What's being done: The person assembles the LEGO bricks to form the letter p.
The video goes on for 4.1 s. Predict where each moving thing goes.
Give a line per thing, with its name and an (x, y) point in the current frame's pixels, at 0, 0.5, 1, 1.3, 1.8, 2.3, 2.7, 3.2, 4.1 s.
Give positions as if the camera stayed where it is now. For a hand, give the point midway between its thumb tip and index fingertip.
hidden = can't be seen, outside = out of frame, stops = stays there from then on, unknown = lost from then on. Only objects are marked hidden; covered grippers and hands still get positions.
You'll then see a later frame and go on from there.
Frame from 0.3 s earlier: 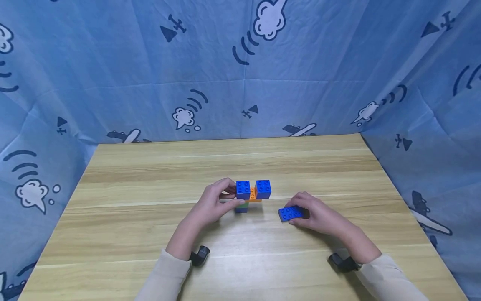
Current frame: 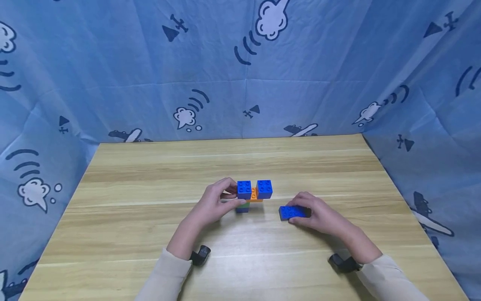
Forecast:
long blue brick: (292, 212) (295, 199) (295, 187) (291, 180) (283, 174) (271, 174) (262, 177) (257, 179) (252, 181)
right hand: (295, 214) (298, 201) (299, 190) (296, 183) (287, 177) (275, 177) (266, 181) (262, 183) (257, 185)

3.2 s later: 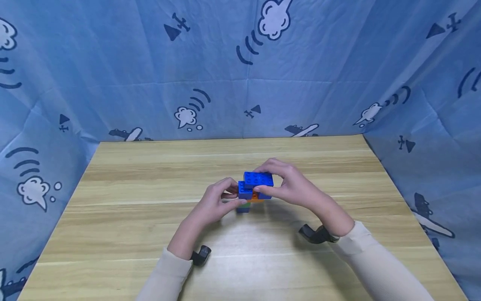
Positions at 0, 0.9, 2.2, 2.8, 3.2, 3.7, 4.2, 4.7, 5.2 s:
right hand: (263, 184) (258, 185) (258, 188) (258, 188) (258, 188) (258, 188) (259, 189) (261, 187) (274, 190)

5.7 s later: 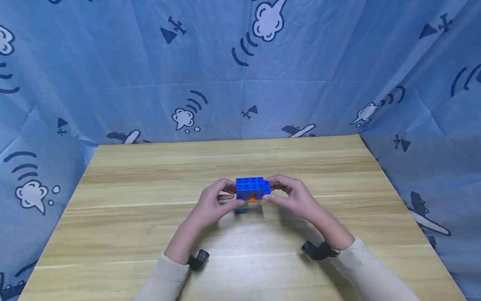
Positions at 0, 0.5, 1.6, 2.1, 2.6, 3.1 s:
long blue brick: (250, 185) (249, 185) (246, 177) (245, 175) (244, 177) (244, 179)

